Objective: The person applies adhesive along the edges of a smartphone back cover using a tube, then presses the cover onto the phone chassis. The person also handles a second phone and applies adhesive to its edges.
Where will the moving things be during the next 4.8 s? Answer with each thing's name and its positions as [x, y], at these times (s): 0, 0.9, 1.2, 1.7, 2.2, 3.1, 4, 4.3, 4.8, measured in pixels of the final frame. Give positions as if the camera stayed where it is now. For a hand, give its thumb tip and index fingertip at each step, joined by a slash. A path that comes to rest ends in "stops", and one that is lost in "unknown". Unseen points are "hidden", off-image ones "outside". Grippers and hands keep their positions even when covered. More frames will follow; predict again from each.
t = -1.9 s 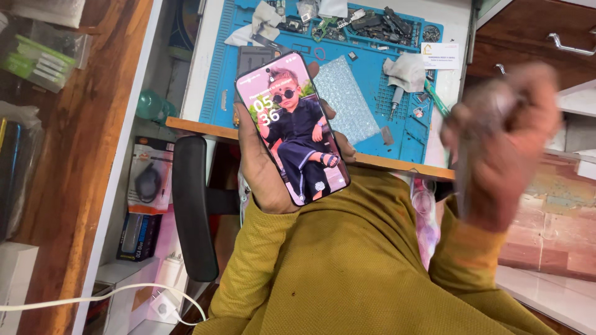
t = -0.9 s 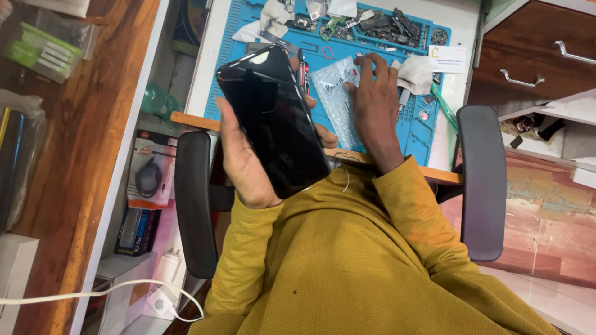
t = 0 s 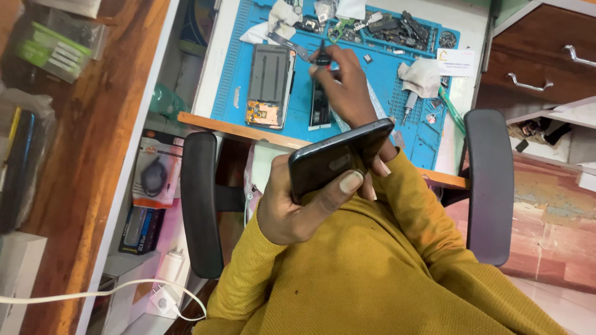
black smartphone: [337, 160] [347, 144] [329, 145] [317, 146] [311, 136] [276, 105] [366, 150] stops
red and blue adhesive tube: [320, 95] hidden hidden [368, 109] [455, 60] [509, 141] [487, 223] stops
small black tube cap: [322, 47] [315, 92] hidden hidden hidden hidden [302, 104] stops
left hand: [357, 179]/[370, 167] [357, 158]/[362, 117] [346, 146]/[364, 129] [316, 131]/[300, 64] [297, 103]/[317, 86] [297, 110]/[208, 69] [381, 157]/[376, 125] [385, 165]/[381, 128] [388, 164]/[383, 125]
right hand: [311, 70]/[316, 59] [312, 100]/[316, 91] [334, 90]/[345, 45] [361, 115]/[366, 84] [478, 93]/[477, 60] [567, 176]/[530, 148] [574, 255]/[571, 206] [575, 257]/[572, 208] [572, 262]/[568, 209]

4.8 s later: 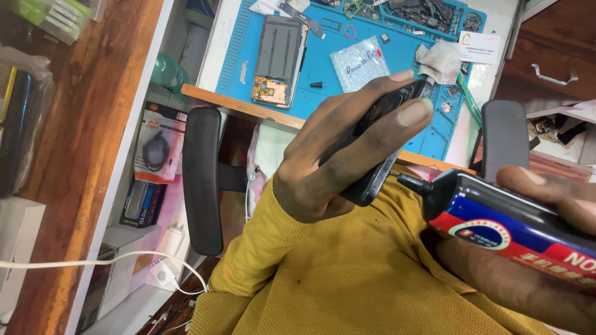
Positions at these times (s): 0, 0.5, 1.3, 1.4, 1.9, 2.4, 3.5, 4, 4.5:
black smartphone: [385, 146] [384, 143] [383, 138] [382, 138] [383, 136] [384, 136] [383, 131] stops
red and blue adhesive tube: [510, 229] [507, 229] [504, 216] [502, 216] [500, 215] [503, 212] [500, 211] [494, 217] [496, 214]
left hand: [406, 159]/[410, 115] [401, 148]/[407, 106] [389, 137]/[395, 103] [388, 138]/[394, 104] [377, 137]/[386, 107] [382, 138]/[389, 105] [364, 134]/[383, 100] [368, 130]/[376, 103] [364, 130]/[375, 103]
right hand: outside outside [594, 274]/[593, 210] [595, 275]/[595, 209] [594, 275]/[589, 206] [594, 279]/[587, 205] outside/[589, 205] outside/[590, 208] outside/[592, 206]

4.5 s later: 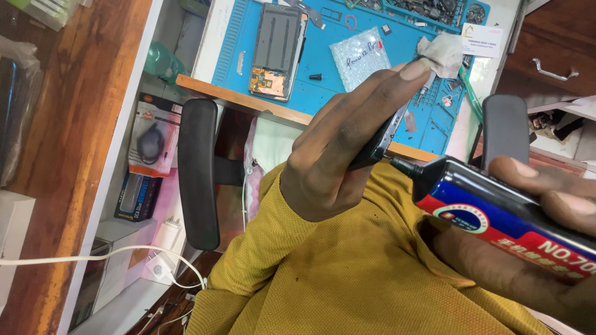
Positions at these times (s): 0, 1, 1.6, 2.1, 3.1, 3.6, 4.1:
black smartphone: [386, 126] [382, 114] [392, 125] [391, 125] [358, 121] [358, 123] [365, 125]
red and blue adhesive tube: [503, 216] [526, 194] [509, 164] [508, 168] [473, 149] [462, 158] [479, 155]
left hand: [369, 127]/[385, 99] [391, 131]/[388, 90] [403, 145]/[414, 85] [399, 147]/[401, 99] [371, 133]/[362, 65] [374, 135]/[363, 71] [374, 149]/[371, 76]
right hand: outside outside/[593, 179] outside/[578, 140] [567, 184]/outside [577, 199]/[525, 133] [568, 216]/[516, 144] [577, 218]/[529, 141]

